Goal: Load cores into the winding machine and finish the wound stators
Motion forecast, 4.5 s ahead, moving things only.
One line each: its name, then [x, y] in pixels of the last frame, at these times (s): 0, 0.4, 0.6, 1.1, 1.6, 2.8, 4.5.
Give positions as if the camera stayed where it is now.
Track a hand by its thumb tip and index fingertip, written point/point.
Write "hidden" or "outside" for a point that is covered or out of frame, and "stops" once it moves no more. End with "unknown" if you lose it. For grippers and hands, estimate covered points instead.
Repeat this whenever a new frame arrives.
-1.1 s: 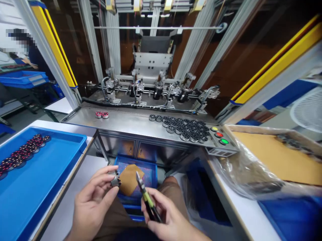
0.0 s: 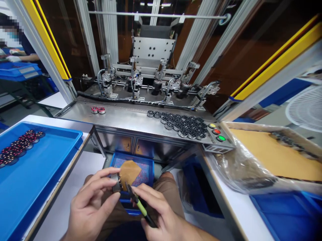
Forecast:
wound stator with red coils: [116, 183] [117, 186] [118, 187] [120, 195] [119, 193] [118, 189] [100, 182]
cutting pliers with green-black handles: [141, 208] [140, 207] [142, 204] [140, 211] [140, 187] hidden [149, 203]
left hand: [114, 192]/[115, 185] [114, 196]/[117, 190] [115, 196]/[114, 181] [117, 201]/[119, 189] [117, 202]/[119, 194] [107, 193]/[106, 209] [96, 195]/[95, 166]
right hand: [145, 220]/[132, 189] [145, 222]/[128, 190] [146, 218]/[130, 190] [144, 224]/[131, 189] [141, 203]/[130, 178] unknown

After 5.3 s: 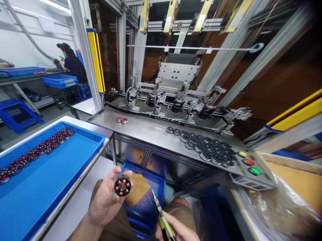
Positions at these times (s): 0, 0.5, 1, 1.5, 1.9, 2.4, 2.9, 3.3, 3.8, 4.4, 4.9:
wound stator with red coils: [122, 185] [90, 188] [41, 165] [40, 157] hidden hidden hidden hidden hidden hidden hidden
wound stator with red coils: [119, 119] [119, 119] [119, 119] [119, 119] [119, 119] [119, 119] [116, 117] [93, 120] [129, 208] [120, 191] [128, 187]
cutting pliers with green-black handles: [155, 151] [151, 130] [146, 131] [145, 130] [145, 129] [141, 125] [143, 127] [143, 129] [147, 128] stops
left hand: [117, 196]/[119, 169] [93, 194]/[89, 174] [47, 163]/[45, 160] [50, 157]/[47, 154] [64, 152]/[62, 150] [104, 117]/[103, 114] [120, 114]/[120, 113] [100, 119]/[98, 114] [138, 222]/[131, 197] [121, 202]/[114, 179] [127, 192]/[124, 172]

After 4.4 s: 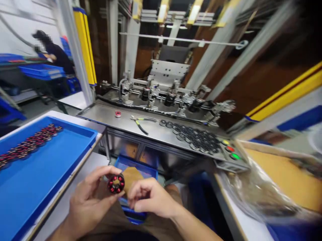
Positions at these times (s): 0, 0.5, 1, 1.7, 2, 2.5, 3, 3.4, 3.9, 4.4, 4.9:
wound stator with red coils: [116, 183] [125, 178] [129, 177] [133, 182] [135, 186] [136, 187] [136, 190] [132, 189] [133, 191] [131, 187] [134, 191]
left hand: [118, 193]/[110, 171] [124, 184]/[120, 164] [125, 184]/[123, 164] [134, 191]/[131, 169] [140, 194]/[136, 173] [136, 194]/[137, 178] [135, 195]/[138, 181] [133, 193]/[136, 180] [136, 195]/[136, 182] [135, 192]/[135, 177] [136, 196]/[136, 180]
right hand: [135, 215]/[133, 203] [125, 200]/[124, 192] [144, 196]/[138, 189] [140, 202]/[144, 208] [139, 197]/[143, 206] [147, 188]/[149, 196] [145, 192]/[148, 193] [145, 188]/[145, 186] [147, 182]/[149, 192] [142, 192]/[145, 198] [149, 189]/[148, 198]

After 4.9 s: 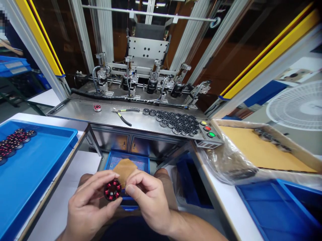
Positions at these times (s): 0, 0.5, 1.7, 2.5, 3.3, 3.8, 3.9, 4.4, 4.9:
wound stator with red coils: [113, 190] [112, 195] [121, 196] [118, 190] [113, 186] [114, 189] [114, 188] [119, 193] [117, 193]
left hand: [117, 194]/[114, 179] [117, 200]/[115, 182] [126, 209]/[126, 183] [123, 213]/[117, 173] [96, 200]/[101, 191] [109, 199]/[119, 188] [109, 201]/[115, 186] [123, 201]/[116, 183] [120, 200]/[116, 183]
right hand: [126, 186]/[127, 194] [123, 198]/[119, 196] [135, 209]/[128, 208] [132, 192]/[127, 196] [128, 181]/[124, 190] [126, 195]/[121, 197] [127, 191]/[123, 196] [124, 181]/[127, 191] [123, 180]/[126, 189]

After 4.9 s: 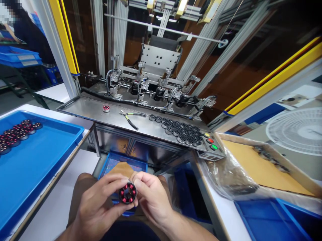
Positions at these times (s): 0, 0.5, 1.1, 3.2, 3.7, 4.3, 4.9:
wound stator with red coils: [127, 193] [128, 191] [132, 191] [120, 193] [122, 193] [128, 185] [119, 174]
left hand: [129, 200]/[129, 183] [119, 188]/[132, 179] [128, 198]/[134, 188] [119, 203]/[137, 188] [121, 178]/[138, 201] [127, 195]/[127, 177] [118, 186]/[115, 172]
right hand: [134, 181]/[134, 190] [140, 193]/[135, 194] [143, 205]/[141, 192] [134, 192]/[127, 202] [133, 185]/[132, 191] [140, 178]/[137, 184] [126, 184]/[125, 198]

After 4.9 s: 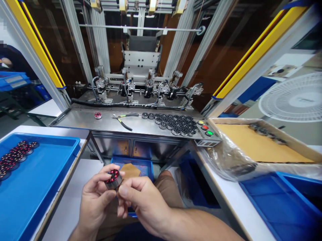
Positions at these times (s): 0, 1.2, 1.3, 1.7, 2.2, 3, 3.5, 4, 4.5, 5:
wound stator with red coils: [114, 179] [124, 184] [124, 185] [124, 189] [124, 204] [96, 190] [95, 189] [104, 184] [110, 185] [109, 188]
cutting pliers with green-black handles: [122, 119] [122, 119] [122, 119] [122, 119] [122, 119] [122, 119] [126, 121] [138, 205] [147, 210] [134, 212]
left hand: [114, 192]/[109, 179] [126, 193]/[123, 175] [126, 193]/[123, 175] [123, 197]/[123, 180] [121, 210]/[128, 196] [97, 197]/[86, 182] [96, 200]/[95, 194] [104, 191]/[102, 185] [110, 194]/[109, 187] [109, 197]/[108, 190]
right hand: [119, 189]/[123, 202] [135, 199]/[133, 193] [135, 189]/[134, 196] [143, 174]/[145, 178] [143, 185]/[147, 185] [120, 129]/[120, 116] [123, 124]/[124, 121] [139, 214]/[131, 205] [148, 234]/[136, 196] [141, 224]/[124, 193]

